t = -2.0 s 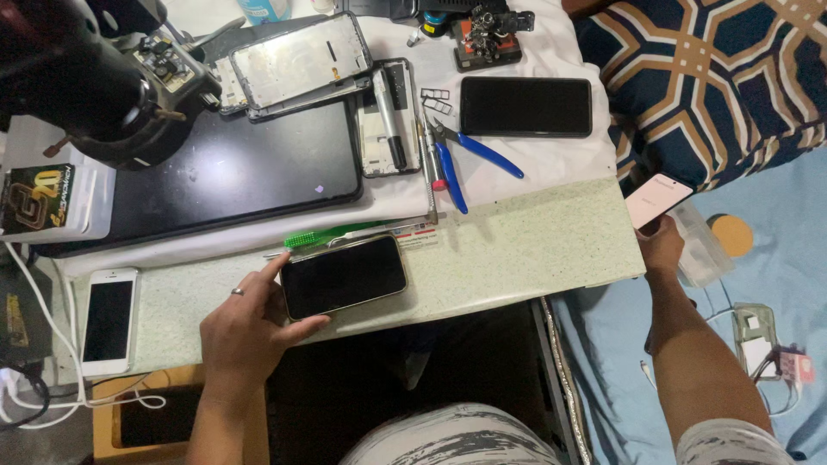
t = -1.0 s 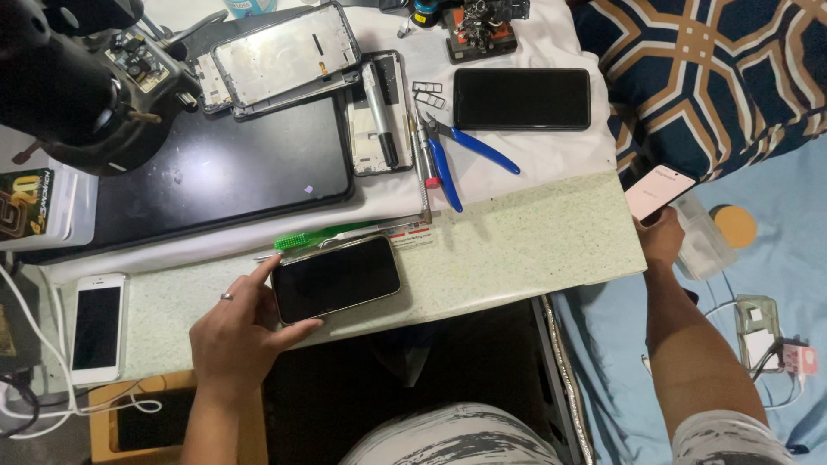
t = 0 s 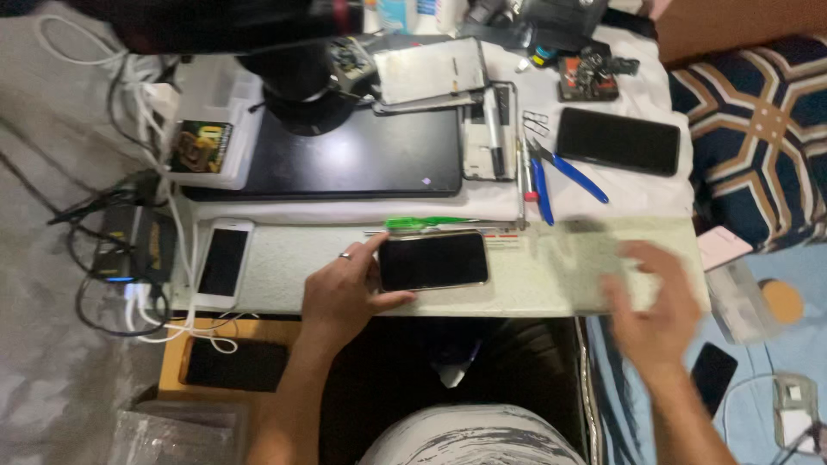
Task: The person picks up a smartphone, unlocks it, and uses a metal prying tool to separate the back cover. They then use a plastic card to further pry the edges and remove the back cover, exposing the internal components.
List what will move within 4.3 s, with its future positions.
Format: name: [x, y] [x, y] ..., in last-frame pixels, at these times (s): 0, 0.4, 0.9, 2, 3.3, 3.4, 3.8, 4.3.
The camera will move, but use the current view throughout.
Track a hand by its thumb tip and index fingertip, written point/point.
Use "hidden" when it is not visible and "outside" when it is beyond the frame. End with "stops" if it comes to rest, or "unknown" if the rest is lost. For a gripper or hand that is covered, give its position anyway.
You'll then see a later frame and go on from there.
smartphone with photo wallpaper: [433, 261] [420, 268] [424, 264] [427, 253] [438, 275] [437, 276] [437, 281] [440, 267]
clear yellowish phone case: [433, 262] [420, 271] [424, 265] [427, 255] [438, 277] [437, 277] [435, 283] [433, 273]
left hand: [412, 301]/[381, 239] [408, 310]/[374, 244] [405, 296]/[380, 234] [391, 262]/[388, 228] [390, 256]/[400, 230] [388, 255]/[399, 232] [383, 263]/[402, 236] [418, 276]/[409, 229]
right hand: [611, 275]/[632, 253] [437, 297]/[446, 241] [437, 300]/[450, 230] [426, 287]/[449, 219] [453, 309]/[444, 233] [454, 309]/[442, 234] [456, 315]/[437, 238] [446, 310]/[441, 236]

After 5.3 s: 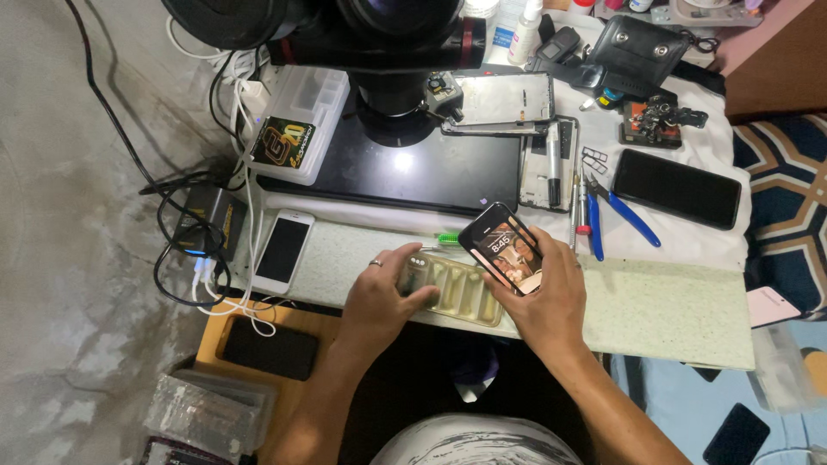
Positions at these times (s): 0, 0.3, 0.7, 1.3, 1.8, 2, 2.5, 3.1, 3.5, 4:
smartphone with photo wallpaper: [505, 251] [505, 251] [518, 243] [495, 275] [490, 278] [490, 275] [486, 274] [482, 278] [486, 268] [487, 267]
clear yellowish phone case: [452, 288] [452, 286] [453, 285] [458, 287] [458, 286] [458, 286] [464, 287] [472, 279] [477, 274] [480, 270]
left hand: [437, 293]/[417, 245] [436, 288]/[414, 242] [435, 288]/[411, 243] [432, 264]/[433, 252] [441, 254]/[448, 242] [442, 254]/[448, 237] [456, 266]/[456, 239] [449, 221]/[462, 221] [448, 220]/[470, 231] [447, 220]/[468, 236]
right hand: [487, 277]/[531, 228] [486, 277]/[530, 227] [495, 278]/[525, 228] [485, 319]/[505, 246] [477, 312]/[503, 244] [475, 311]/[504, 243] [470, 317]/[501, 246] [497, 346]/[493, 245] [503, 314]/[501, 248] [504, 306]/[499, 247]

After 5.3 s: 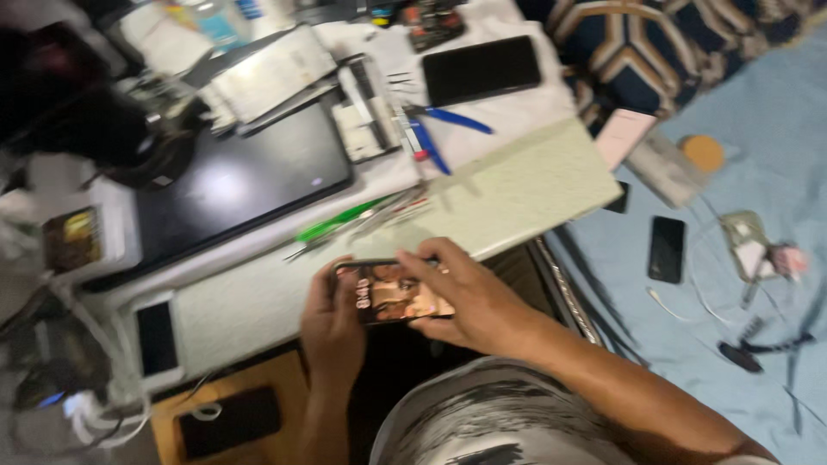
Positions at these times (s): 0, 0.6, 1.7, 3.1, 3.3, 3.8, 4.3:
smartphone with photo wallpaper: [398, 292] [397, 286] [447, 291] [814, 386] [814, 386] hidden hidden
clear yellowish phone case: [398, 293] [397, 286] [447, 292] [814, 387] [814, 387] hidden hidden
black smartphone with dim screen: [667, 249] [667, 249] [667, 249] [669, 239] [669, 243] [660, 275] [715, 242]
left hand: [346, 276]/[351, 263] [343, 286]/[354, 267] [354, 272]/[393, 252] [310, 273]/[316, 267] [324, 269]/[330, 265] [360, 261]/[356, 258] [360, 266]/[357, 259]
right hand: [421, 328]/[396, 251] [454, 272]/[444, 251] [456, 324]/[445, 248] [670, 266]/[699, 265] [643, 251]/[690, 255] [624, 265]/[700, 287] [669, 263]/[729, 230]

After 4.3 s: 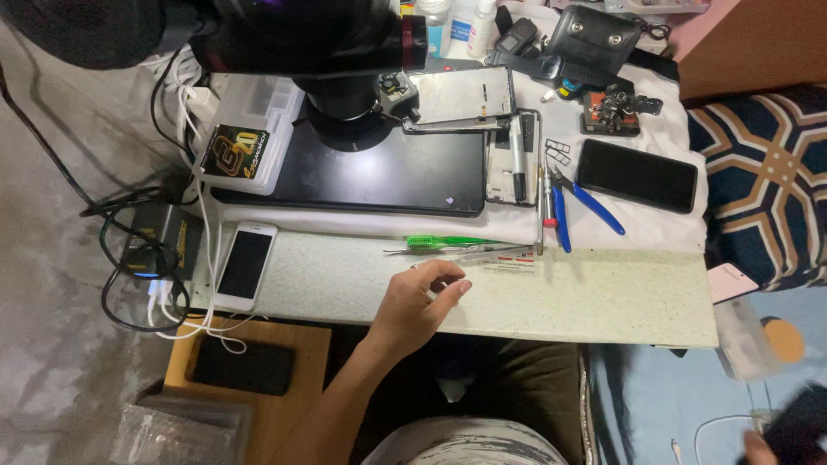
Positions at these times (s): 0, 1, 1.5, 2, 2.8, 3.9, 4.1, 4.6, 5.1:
black smartphone with dim screen: [795, 429] [445, 261] [445, 262] [448, 265] [451, 264] [442, 290] [439, 304] [433, 278] [425, 262]
left hand: [466, 285]/[463, 277] [413, 249]/[442, 244] [413, 250]/[440, 244] [416, 251]/[445, 249] [423, 252]/[449, 245] [430, 332]/[422, 246] [419, 339]/[430, 263] [439, 309]/[418, 252] [458, 295]/[420, 241]
right hand: [731, 425]/[808, 424] [447, 329]/[474, 230] [456, 327]/[472, 234] [463, 292]/[473, 235] [434, 304]/[471, 236] [460, 338]/[458, 265] [462, 346]/[450, 271] [533, 252]/[535, 238] [534, 243]/[545, 228]

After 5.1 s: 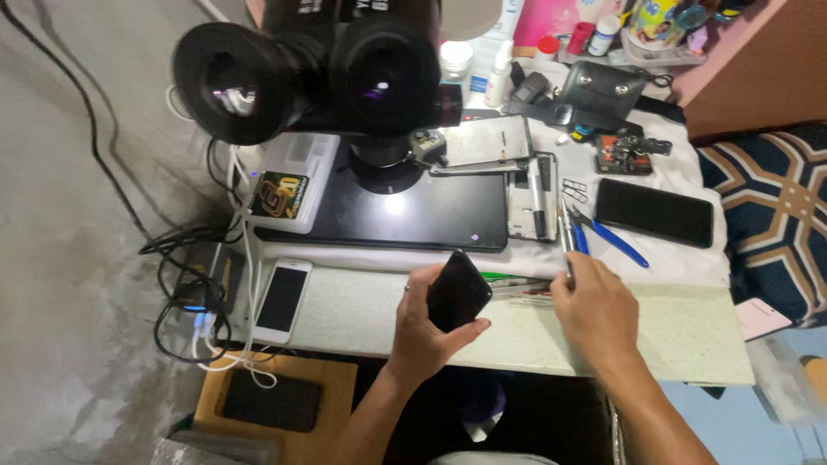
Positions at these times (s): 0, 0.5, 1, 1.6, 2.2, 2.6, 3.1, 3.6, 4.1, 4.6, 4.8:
black smartphone with dim screen: [457, 292] [454, 296] [465, 298] [492, 299] [516, 303] [520, 305] [523, 309] [525, 309] [527, 306] stops
metal prying tool: [567, 248] [627, 273] [605, 284] [630, 314] [624, 369] [610, 392] [597, 413] [589, 414] [585, 418] [607, 401] [626, 389]
left hand: [489, 323]/[452, 272] [485, 324]/[444, 261] [495, 327]/[455, 262] [520, 325]/[476, 262] [549, 324]/[502, 265] [552, 331]/[507, 271] [556, 333]/[513, 275] [555, 332]/[515, 278] [555, 327]/[514, 278] stops
right hand: [559, 272]/[568, 258] [688, 266]/[677, 262] [621, 275]/[609, 272] [590, 303]/[591, 287] [571, 334]/[583, 321] [562, 344]/[582, 338] [553, 350]/[573, 344] [552, 347]/[570, 344] [554, 343]/[568, 342] [563, 346]/[581, 341] [575, 346]/[588, 341]

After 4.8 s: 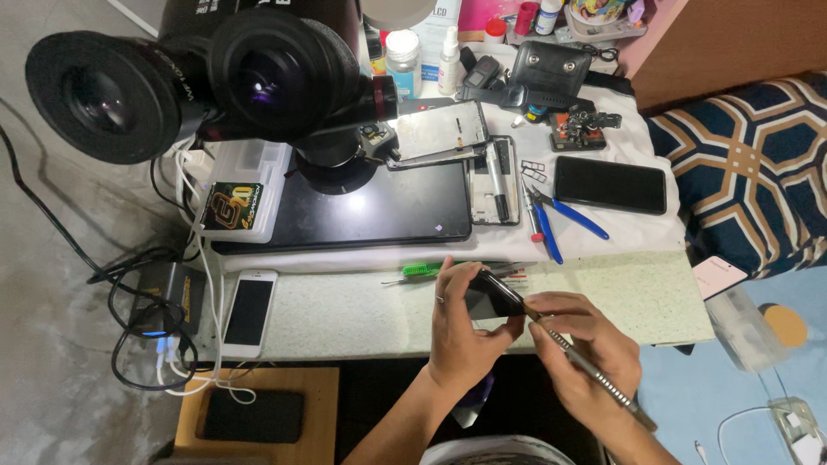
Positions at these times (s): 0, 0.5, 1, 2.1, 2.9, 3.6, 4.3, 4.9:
black smartphone with dim screen: [492, 296] [495, 296] [494, 296] [496, 298] [487, 292] [483, 290] [477, 290] [472, 287]
metal prying tool: [588, 367] [602, 349] [603, 348] [608, 342] [602, 334] [586, 341] [592, 323] [586, 317]
left hand: [520, 309]/[477, 267] [517, 312]/[480, 264] [519, 314]/[480, 273] [517, 316]/[479, 272] [511, 314]/[495, 292] [509, 314]/[491, 290] [499, 300]/[485, 281] [501, 298]/[486, 276]
right hand: [535, 330]/[546, 324] [546, 327]/[555, 317] [547, 327]/[556, 317] [549, 324]/[558, 312] [542, 319]/[548, 307] [531, 320]/[535, 306] [536, 312]/[540, 301] [529, 304]/[534, 294]

